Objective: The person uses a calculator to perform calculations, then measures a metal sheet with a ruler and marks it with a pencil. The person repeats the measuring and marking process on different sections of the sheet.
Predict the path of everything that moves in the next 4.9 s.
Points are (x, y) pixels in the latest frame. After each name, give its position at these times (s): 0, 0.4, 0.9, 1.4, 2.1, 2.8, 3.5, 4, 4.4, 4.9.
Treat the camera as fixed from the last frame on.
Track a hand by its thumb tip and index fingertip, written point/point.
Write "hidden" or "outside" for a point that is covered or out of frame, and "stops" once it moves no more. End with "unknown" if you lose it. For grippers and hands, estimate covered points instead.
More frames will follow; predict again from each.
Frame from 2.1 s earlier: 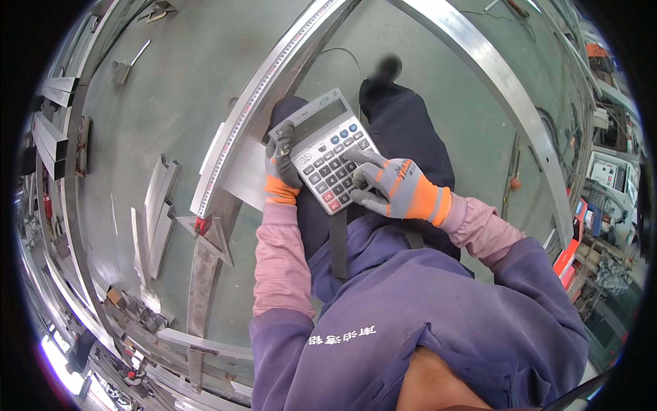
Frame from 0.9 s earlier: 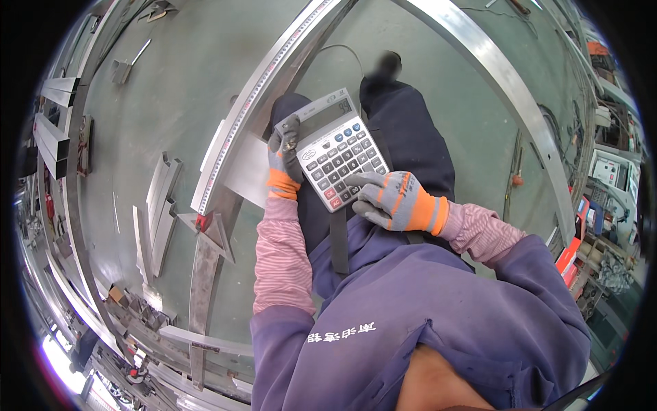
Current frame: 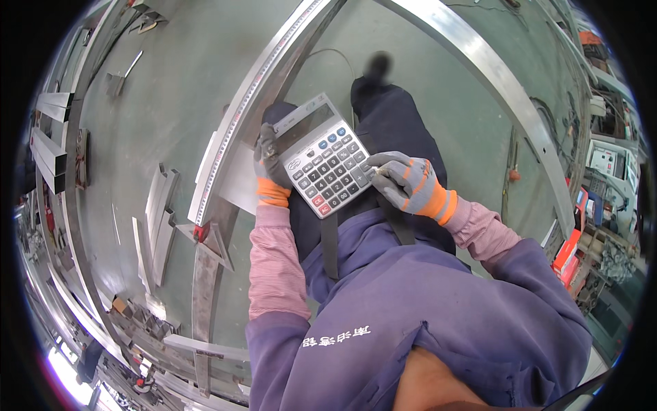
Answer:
left hand: (265, 131)/(285, 126) (268, 128)/(283, 125) (275, 131)/(283, 124) (275, 131)/(287, 127) (276, 135)/(284, 128) (275, 135)/(287, 128) (278, 137)/(287, 130) (274, 131)/(289, 128) stops
right hand: (381, 186)/(376, 177) (374, 186)/(375, 178) (341, 241)/(346, 231) (350, 200)/(353, 189) (377, 190)/(378, 185) (380, 195)/(382, 190) (381, 199)/(387, 195) (382, 197)/(384, 192) (374, 186)/(380, 184) (368, 205)/(371, 200)

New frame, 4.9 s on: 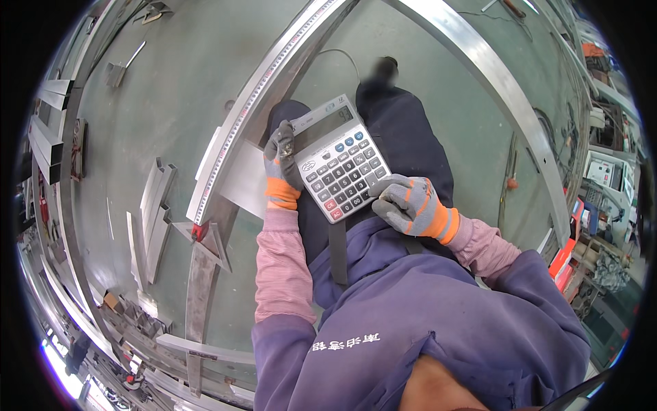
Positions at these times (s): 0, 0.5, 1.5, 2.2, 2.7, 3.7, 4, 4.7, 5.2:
right hand: (381, 210)/(384, 205) (377, 213)/(382, 208) (361, 228)/(366, 214) (380, 223)/(391, 209) (376, 237)/(390, 221) (393, 179)/(387, 158) (392, 175)/(385, 153) (393, 171)/(383, 158) (388, 208)/(389, 199)

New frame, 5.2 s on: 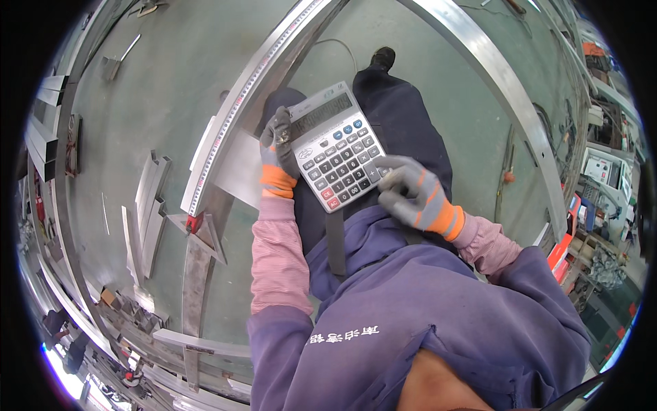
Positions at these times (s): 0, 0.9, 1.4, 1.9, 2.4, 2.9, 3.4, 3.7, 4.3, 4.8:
right hand: (387, 197)/(388, 188) (359, 238)/(373, 225) (367, 227)/(376, 214) (366, 232)/(374, 219) (364, 227)/(370, 211) (360, 225)/(367, 207) (356, 226)/(359, 207) (356, 211)/(363, 192) (385, 189)/(395, 182) (379, 208)/(391, 194)

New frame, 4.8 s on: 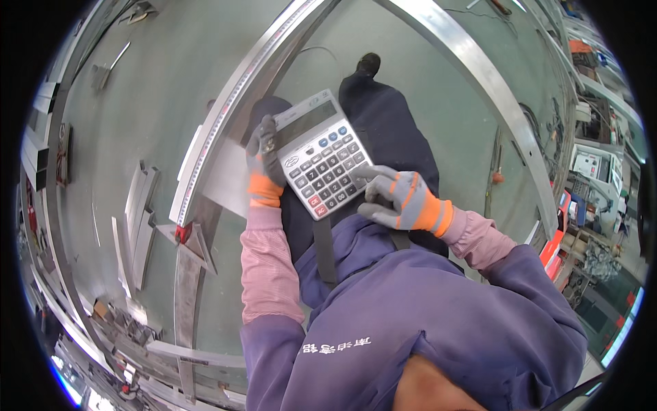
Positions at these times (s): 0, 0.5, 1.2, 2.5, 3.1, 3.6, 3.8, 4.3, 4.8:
silver desktop calculator: (320, 154) (322, 155) (322, 155) (322, 155) (323, 154) (322, 153) (320, 155) (326, 153) (347, 149)
left hand: (275, 129)/(277, 118) (267, 122)/(282, 121) (267, 123)/(281, 120) (266, 122)/(282, 123) (266, 122)/(283, 122) (265, 121)/(282, 120) (264, 123)/(281, 118) (266, 121)/(283, 117) (280, 96)/(314, 95)
right hand: (367, 214)/(378, 199) (377, 218)/(391, 200) (377, 214)/(391, 194) (370, 200)/(380, 180) (371, 203)/(380, 188) (372, 203)/(382, 187) (368, 208)/(376, 192) (357, 237)/(359, 220) (413, 145)/(398, 126)

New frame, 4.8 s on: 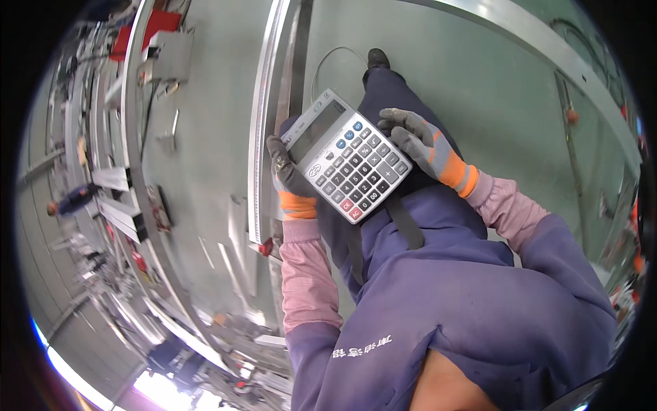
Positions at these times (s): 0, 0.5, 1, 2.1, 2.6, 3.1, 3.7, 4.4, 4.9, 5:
silver desktop calculator: (346, 156) (344, 133) (353, 141) stops
left hand: (269, 142)/(299, 125) (293, 114)/(291, 97) (302, 125)/(311, 115) (302, 121)/(314, 111) (303, 119)/(314, 110) (309, 120)/(315, 111) (307, 120)/(313, 110) (308, 121)/(312, 109) (304, 120)/(314, 110) (301, 121)/(313, 110)
right hand: (395, 132)/(383, 116) (405, 135)/(383, 103) (385, 214)/(384, 196) (401, 190)/(412, 181) (386, 201)/(393, 189) (412, 195)/(425, 186) (384, 198)/(392, 182) (411, 196)/(425, 187) (397, 185)/(406, 171) (394, 187)/(407, 172)

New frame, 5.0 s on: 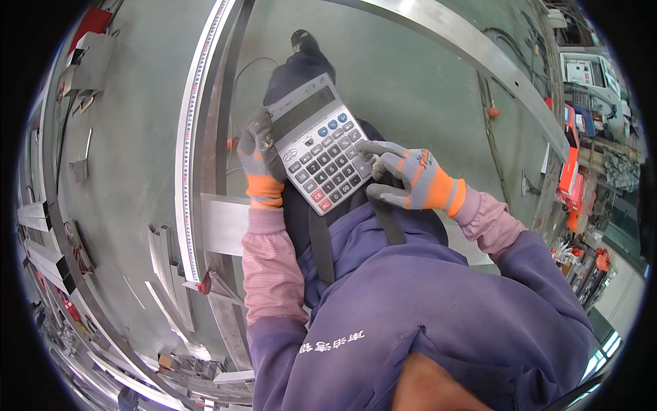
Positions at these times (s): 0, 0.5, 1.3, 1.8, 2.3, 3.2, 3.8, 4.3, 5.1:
right hand: (375, 194)/(386, 178) (369, 218)/(383, 201) (355, 235)/(363, 218) (359, 210)/(366, 193) (340, 212)/(350, 196) (378, 176)/(384, 157) (376, 162)/(370, 136) stops

